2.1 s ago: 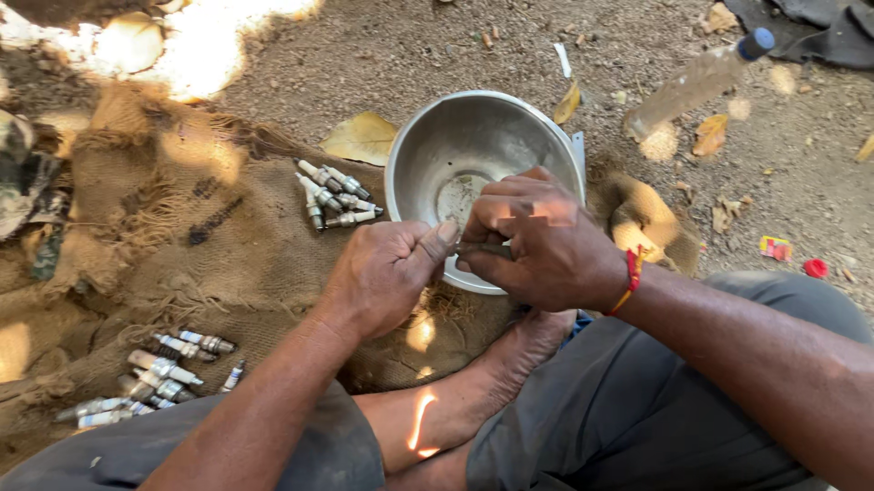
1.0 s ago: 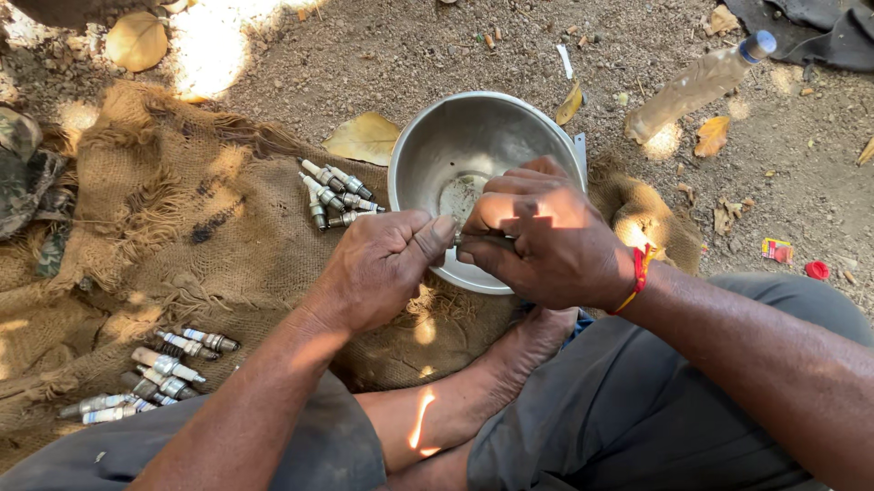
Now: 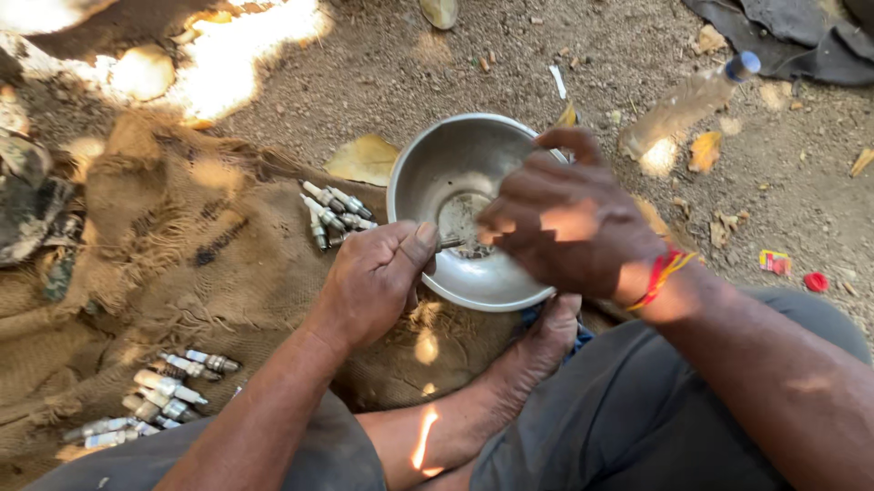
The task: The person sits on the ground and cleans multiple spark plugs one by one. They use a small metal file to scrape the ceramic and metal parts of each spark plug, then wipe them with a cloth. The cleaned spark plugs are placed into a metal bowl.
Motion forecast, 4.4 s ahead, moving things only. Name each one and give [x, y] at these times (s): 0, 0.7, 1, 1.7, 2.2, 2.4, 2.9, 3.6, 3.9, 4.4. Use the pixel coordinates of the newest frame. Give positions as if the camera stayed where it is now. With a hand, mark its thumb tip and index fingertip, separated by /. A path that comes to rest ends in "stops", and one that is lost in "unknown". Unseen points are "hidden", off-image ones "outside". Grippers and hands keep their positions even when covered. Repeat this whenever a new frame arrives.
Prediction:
white ceramic spark plug: [445, 244] [436, 245] [439, 253] [442, 254] [444, 251] [453, 250] [448, 250] [424, 245] [424, 248] [449, 256]
small dark piece of sandpaper: [482, 246] [497, 227] [492, 258] [482, 272] [467, 265] [462, 261] [456, 263] [459, 256] [457, 259] [456, 265]
left hand: [433, 229]/[426, 271] [440, 264]/[441, 233] [443, 265]/[450, 244] [446, 265]/[448, 242] [451, 262]/[445, 241] [450, 245]/[418, 270] [444, 235]/[418, 260] [444, 239]/[435, 241] [440, 234]/[429, 253] [449, 236]/[433, 287]
right hand: [485, 232]/[490, 225] [492, 228]/[491, 213] [478, 251]/[474, 241] [470, 262]/[468, 250] [464, 267]/[468, 251] [465, 265]/[469, 250] [460, 266]/[466, 249] [461, 261]/[463, 245] [462, 261]/[465, 246] [461, 274]/[466, 253]

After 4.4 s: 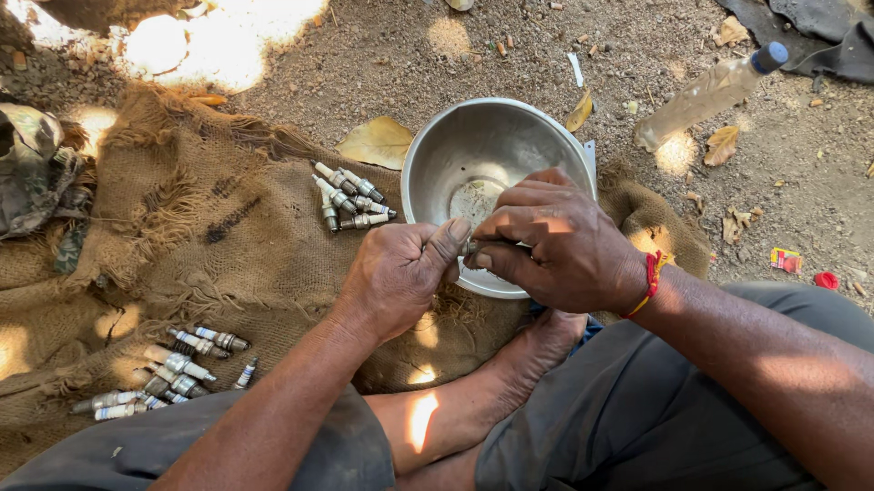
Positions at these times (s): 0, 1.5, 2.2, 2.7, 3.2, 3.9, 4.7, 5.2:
white ceramic spark plug: [464, 245] [446, 237] [463, 247] [445, 243] [444, 241] [454, 234] stops
small dark piece of sandpaper: [472, 255] [484, 263] [477, 250] [478, 242] [482, 236] [508, 191] [489, 212] [479, 235]
left hand: [467, 225]/[447, 277] [462, 232]/[451, 227] [461, 230]/[437, 263] [467, 229]/[453, 250] [473, 232]/[454, 237] [463, 244]/[461, 225] [459, 236]/[450, 211] [466, 224]/[457, 234]
right hand: [478, 264]/[484, 243] [476, 247]/[480, 246] [472, 261]/[480, 248] [471, 253]/[477, 241] [474, 250]/[479, 234] [513, 191]/[517, 188] [498, 216]/[493, 201] [482, 243]/[493, 230]

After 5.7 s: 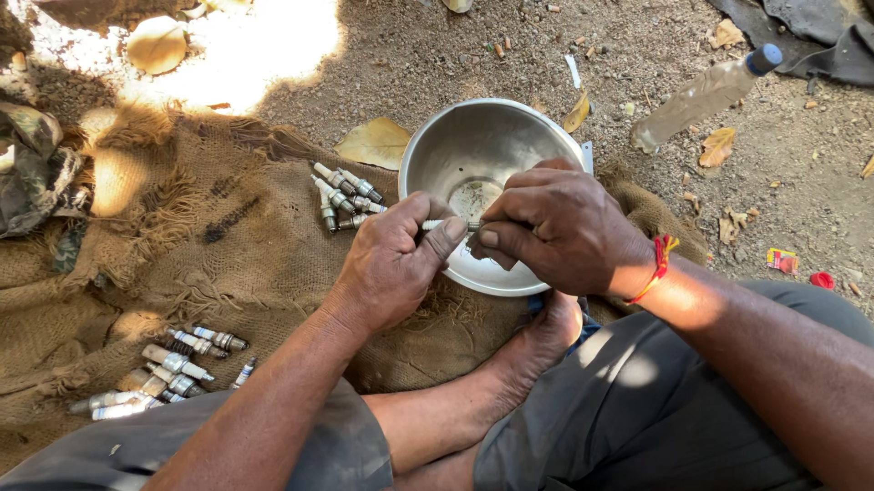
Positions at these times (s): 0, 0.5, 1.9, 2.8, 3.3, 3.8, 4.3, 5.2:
white ceramic spark plug: [451, 226] [459, 237] [453, 242] [461, 231] [450, 224] [442, 209] [448, 212] [453, 225]
small dark piece of sandpaper: [481, 244] [475, 252] [472, 253] [497, 231] [497, 237] [496, 235] [496, 237] [461, 249]
left hand: [461, 220]/[449, 235] [455, 215]/[435, 252] [453, 215]/[447, 258] [461, 246]/[462, 214] [432, 205]/[461, 234] [426, 202]/[452, 200] [436, 210]/[445, 206] [455, 227]/[461, 216]
right hand: [479, 240]/[489, 236] [474, 248]/[489, 247] [472, 252]/[487, 255] [494, 221]/[502, 216] [496, 229]/[502, 221] [496, 228]/[502, 227] [495, 226]/[502, 222] [472, 258]/[474, 234]

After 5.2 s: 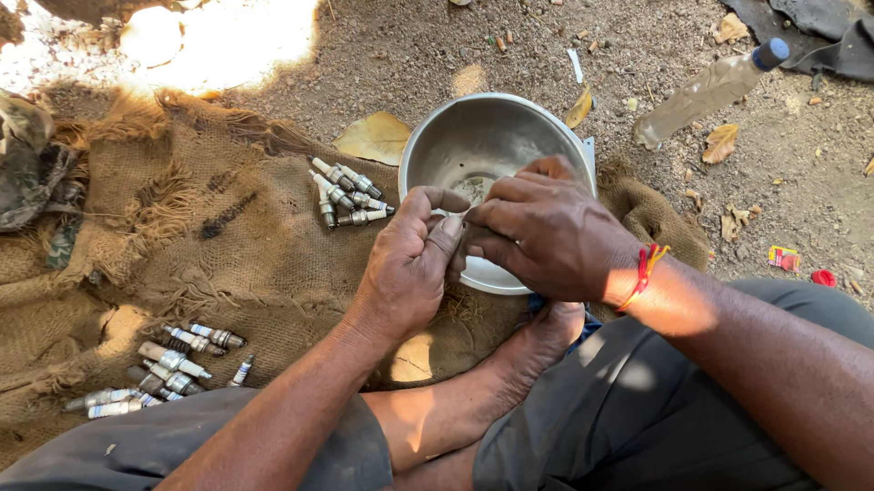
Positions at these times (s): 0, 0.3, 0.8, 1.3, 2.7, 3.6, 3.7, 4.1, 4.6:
white ceramic spark plug: [457, 218] [464, 212] [470, 235] [457, 237] [458, 209] [441, 194] [439, 194] [440, 201] [437, 202]
small dark piece of sandpaper: [466, 243] [475, 250] [488, 266] [467, 254] hidden hidden hidden hidden [451, 228]
left hand: [459, 220]/[465, 209] [460, 220]/[464, 202] [471, 239]/[439, 257] [449, 218]/[440, 254] [453, 191]/[441, 216] [430, 179]/[415, 208] [432, 179]/[419, 205] [428, 178]/[422, 227] [427, 182]/[414, 204]
right hand: [476, 252]/[479, 227] [474, 241]/[480, 235] [480, 248]/[485, 252] [468, 253]/[478, 241] [467, 227]/[488, 210] [457, 210]/[454, 184] [452, 212]/[449, 184] [444, 219]/[455, 200] [441, 212]/[451, 205]

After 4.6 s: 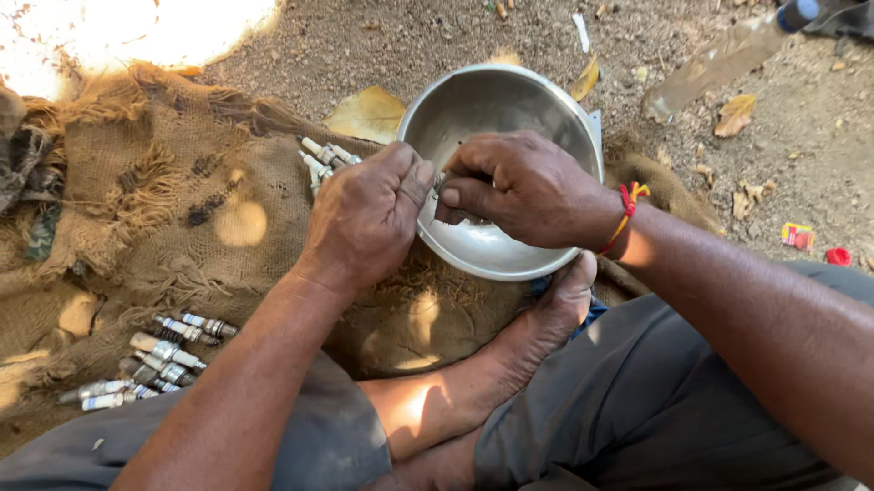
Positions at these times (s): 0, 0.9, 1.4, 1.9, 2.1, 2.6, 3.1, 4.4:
white ceramic spark plug: [437, 183] [413, 173] [394, 155] [388, 153] [379, 159] [384, 161] hidden [381, 169]
small dark piece of sandpaper: [452, 210] [430, 204] [415, 180] [402, 180] [400, 183] [395, 190] [390, 197] [400, 192]
left hand: [425, 162]/[413, 186] [404, 149]/[386, 191] [386, 134]/[380, 158] [374, 135]/[373, 179] [364, 130]/[367, 179] [372, 133]/[366, 182] [370, 136]/[350, 169] [372, 143]/[370, 169]
right hand: [442, 194]/[452, 186] [420, 182]/[426, 196] [399, 156]/[403, 174] [392, 164]/[407, 173] [391, 164]/[410, 161] [394, 178]/[411, 172] [378, 183]/[391, 191] [392, 173]/[399, 180]

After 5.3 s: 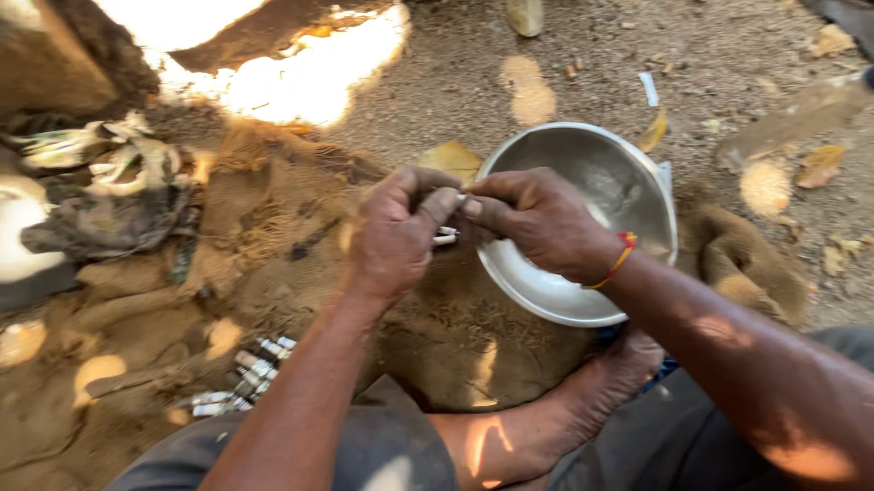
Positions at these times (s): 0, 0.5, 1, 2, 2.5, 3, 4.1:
white ceramic spark plug: [460, 200] [467, 204] [472, 204] [480, 212] [460, 213] [488, 221] [464, 211]
small dark piece of sandpaper: [471, 226] [488, 227] [491, 183] [501, 181] [484, 228] [500, 215] [486, 200]
left hand: [450, 191]/[456, 188] [466, 203]/[468, 198] [462, 207]/[464, 205] [468, 217]/[467, 216] [463, 212]/[461, 202] [478, 222]/[477, 212] [455, 206]/[441, 185]
right hand: [466, 204]/[456, 213] [479, 187]/[474, 215] [502, 174]/[480, 183] [508, 164]/[487, 174] [474, 209]/[469, 216] [492, 185]/[484, 201] [487, 177]/[477, 185]

